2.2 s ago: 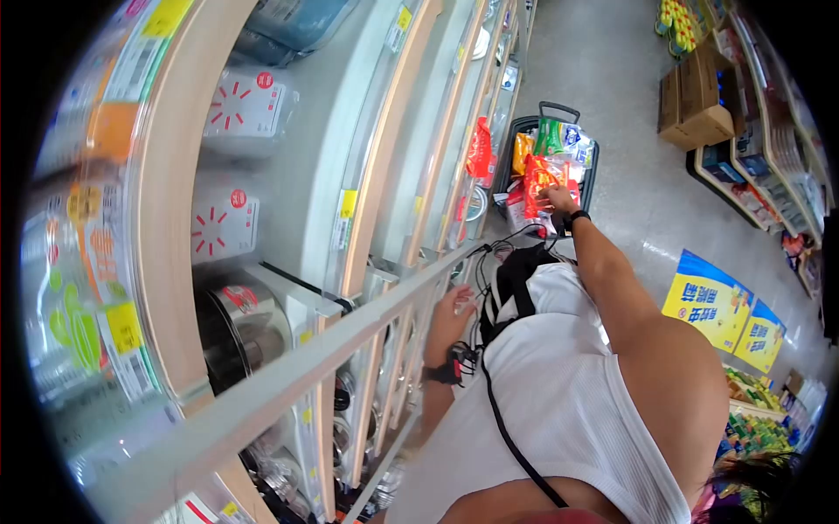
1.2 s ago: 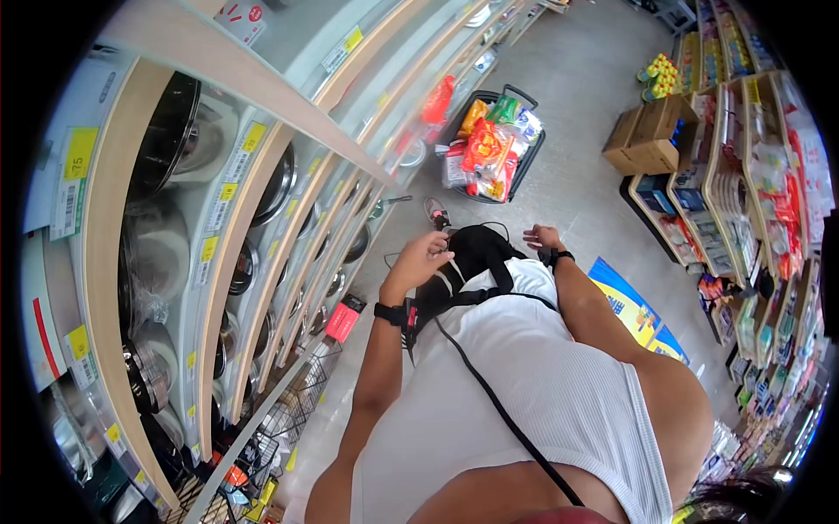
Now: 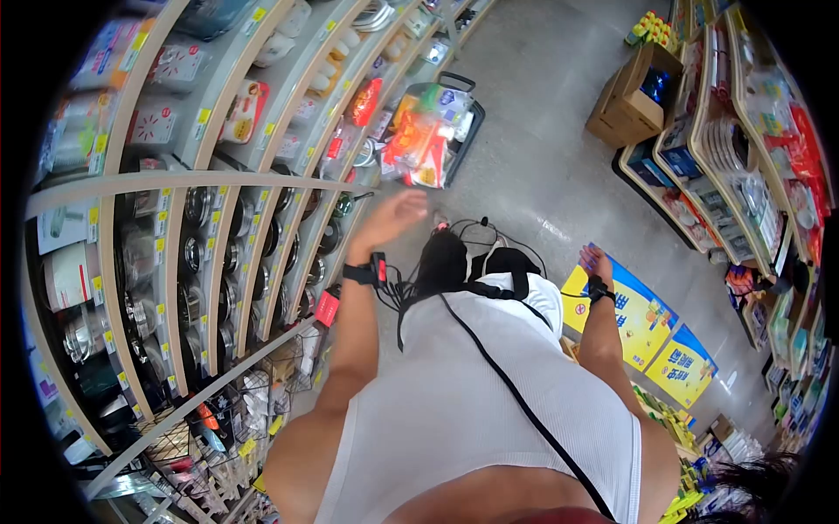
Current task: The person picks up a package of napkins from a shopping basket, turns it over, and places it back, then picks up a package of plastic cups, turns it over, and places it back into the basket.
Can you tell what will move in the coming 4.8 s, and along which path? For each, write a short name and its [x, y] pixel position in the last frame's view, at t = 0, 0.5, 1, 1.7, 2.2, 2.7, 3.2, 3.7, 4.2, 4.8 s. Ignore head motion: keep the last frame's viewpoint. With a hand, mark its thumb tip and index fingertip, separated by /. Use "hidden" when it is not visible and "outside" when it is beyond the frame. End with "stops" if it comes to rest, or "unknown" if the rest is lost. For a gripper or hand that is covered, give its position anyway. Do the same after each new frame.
green and clear package of plastic cups: [444, 103] [444, 103] [444, 103] [444, 103] [444, 103] [443, 109] [449, 111] [447, 113] [449, 110] [452, 16]
left hand: [421, 211]/[422, 193] [443, 146]/[440, 142] [459, 118]/[455, 130] [447, 108]/[452, 121] [448, 108]/[445, 112] [455, 119]/[456, 123] [459, 129]/[462, 131] [458, 126]/[465, 133] [457, 123]/[461, 124] [431, 47]/[435, 49]
right hand: [594, 244]/[589, 243] [610, 250]/[603, 251] [629, 171]/[625, 174] [604, 74]/[605, 80] [598, 48]/[601, 54] [559, 13]/[562, 17] [569, 9]/[568, 13] [587, 23]/[589, 27] [582, 25]/[585, 29] [496, 15]/[492, 17]

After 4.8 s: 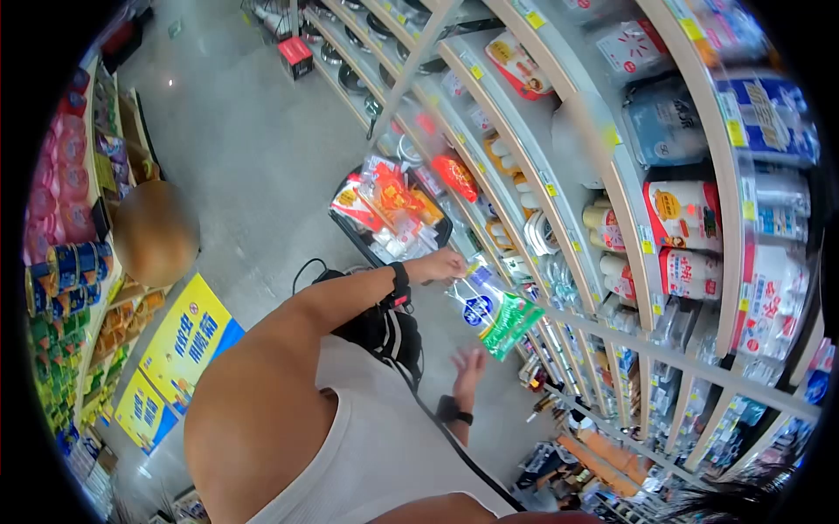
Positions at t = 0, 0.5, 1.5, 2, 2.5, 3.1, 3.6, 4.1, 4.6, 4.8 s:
green and clear package of plastic cups: [493, 308] [527, 317] [506, 358] [491, 349] [479, 353] [469, 350] [462, 350] [459, 350] [457, 353] [455, 356]
left hand: [463, 271]/[460, 273] [495, 275]/[492, 276] [497, 292]/[495, 296] [492, 341]/[507, 332] [499, 354]/[509, 342] [497, 349]/[503, 344] [492, 346]/[499, 339] [482, 353]/[495, 345] [480, 356]/[493, 350] [479, 360]/[491, 354]
right hand: [474, 351]/[475, 344] [530, 363]/[543, 349] [527, 377]/[527, 369] [529, 369]/[516, 363] [507, 362]/[505, 356] [501, 358]/[500, 352] [493, 361]/[496, 353] [477, 360]/[486, 353] stops

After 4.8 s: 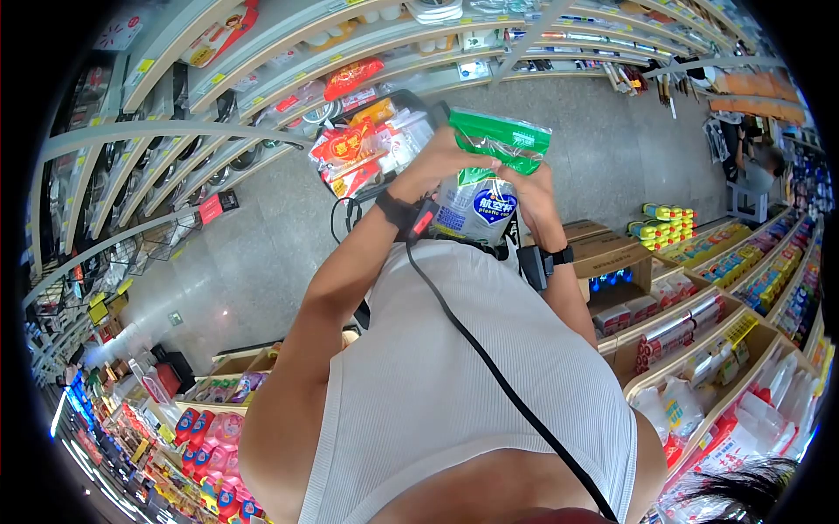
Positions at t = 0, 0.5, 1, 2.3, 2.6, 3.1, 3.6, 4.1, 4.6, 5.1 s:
green and clear package of plastic cups: [489, 177] [497, 177] [493, 178] [480, 159] [482, 160] [488, 160] [491, 159] [496, 158] [493, 155] [489, 152]
left hand: [494, 161]/[499, 140] [503, 162]/[508, 144] [496, 161]/[503, 139] [478, 149]/[485, 134] [483, 148]/[489, 130] [488, 149]/[494, 131] [493, 148]/[493, 130] [498, 149]/[502, 132] [491, 146]/[496, 126] [483, 141]/[488, 119]
right hand: [495, 160]/[500, 150] [502, 164]/[507, 153] [507, 164]/[507, 150] [488, 147]/[488, 135] [487, 148]/[487, 135] [492, 147]/[493, 138] [496, 143]/[497, 134] stops

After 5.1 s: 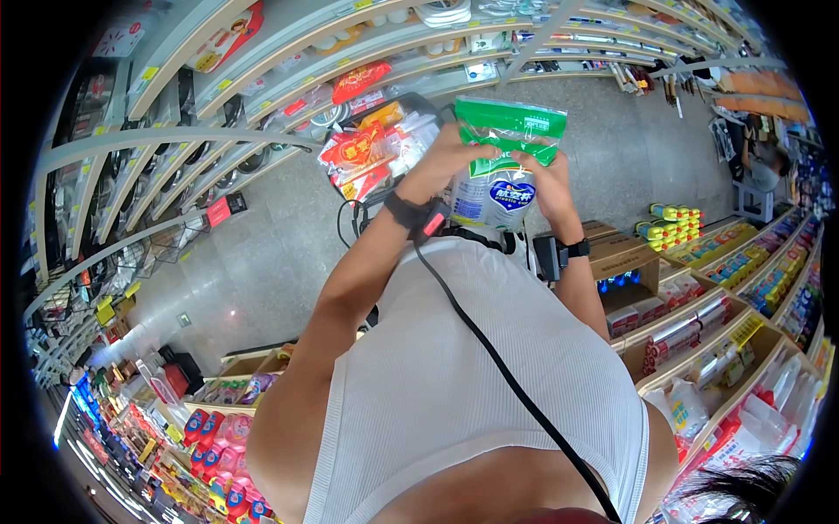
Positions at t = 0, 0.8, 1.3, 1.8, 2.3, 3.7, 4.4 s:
green and clear package of plastic cups: [503, 162] [509, 156] [511, 109] [524, 86] [545, 77] [506, 81] [458, 94]
left hand: [498, 152]/[502, 128] [498, 141]/[502, 125] [483, 93]/[489, 92] [479, 55]/[484, 78] [503, 45]/[508, 64] [479, 89]/[478, 98] [405, 110]/[426, 104]
right hand: [517, 152]/[516, 142] [531, 141]/[530, 133] [524, 103]/[520, 99] [570, 56]/[535, 66] [594, 50]/[558, 55] [542, 62]/[513, 78] [478, 87]/[466, 92]

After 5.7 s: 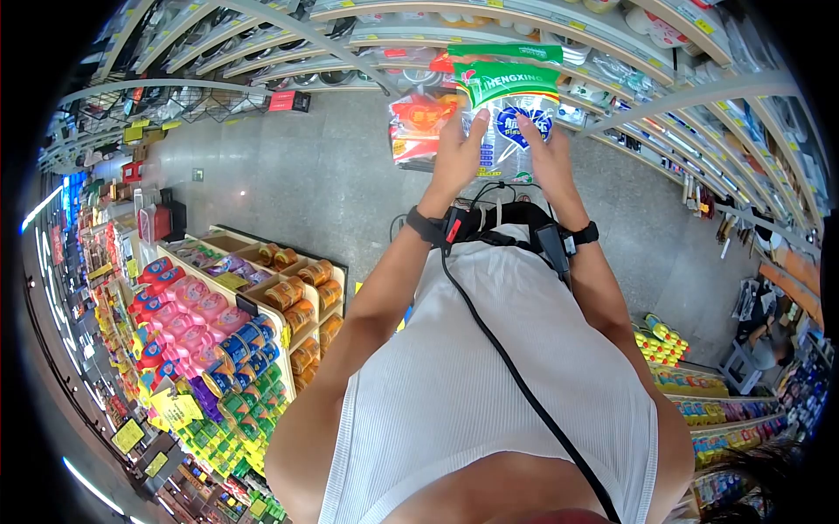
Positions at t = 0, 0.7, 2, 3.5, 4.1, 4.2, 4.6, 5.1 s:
green and clear package of plastic cups: [507, 111] [506, 113] [500, 117] [500, 116] [491, 98] [490, 92] [522, 93] [511, 107]
left hand: [485, 112]/[484, 106] [484, 114]/[483, 110] [480, 117]/[476, 111] [476, 118]/[470, 107] [500, 139]/[469, 105] [505, 139]/[466, 103] [515, 159]/[499, 118] [483, 121]/[475, 111]
right hand: [521, 117]/[518, 116] [521, 117]/[518, 116] [516, 122]/[512, 122] [513, 123]/[510, 119] [534, 117]/[538, 115] [523, 121]/[524, 118] [514, 130]/[517, 117] [511, 144]/[518, 125]

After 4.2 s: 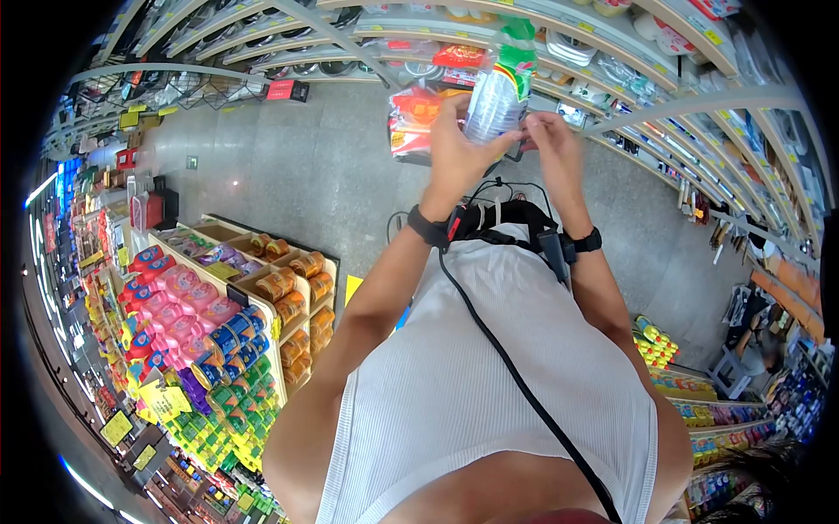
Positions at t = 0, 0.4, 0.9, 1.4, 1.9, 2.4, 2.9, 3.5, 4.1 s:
green and clear package of plastic cups: [501, 86] [535, 89] [521, 102] [523, 99] [511, 96] [485, 100] [425, 116] [374, 123] [362, 119]
left hand: [514, 133]/[477, 95] [524, 153]/[512, 112] [493, 114]/[484, 104] [498, 110]/[490, 110] [481, 110]/[475, 104] [456, 116]/[454, 115] [402, 133]/[403, 126] [348, 138]/[372, 131] [334, 133]/[363, 123]
right hand: [533, 117]/[533, 114] [525, 125]/[527, 112] [520, 139]/[526, 120] [533, 115]/[529, 111] [523, 111]/[520, 109] [495, 115]/[495, 112] [433, 120]/[439, 118] [407, 123]/[402, 124] [391, 119]/[389, 124]

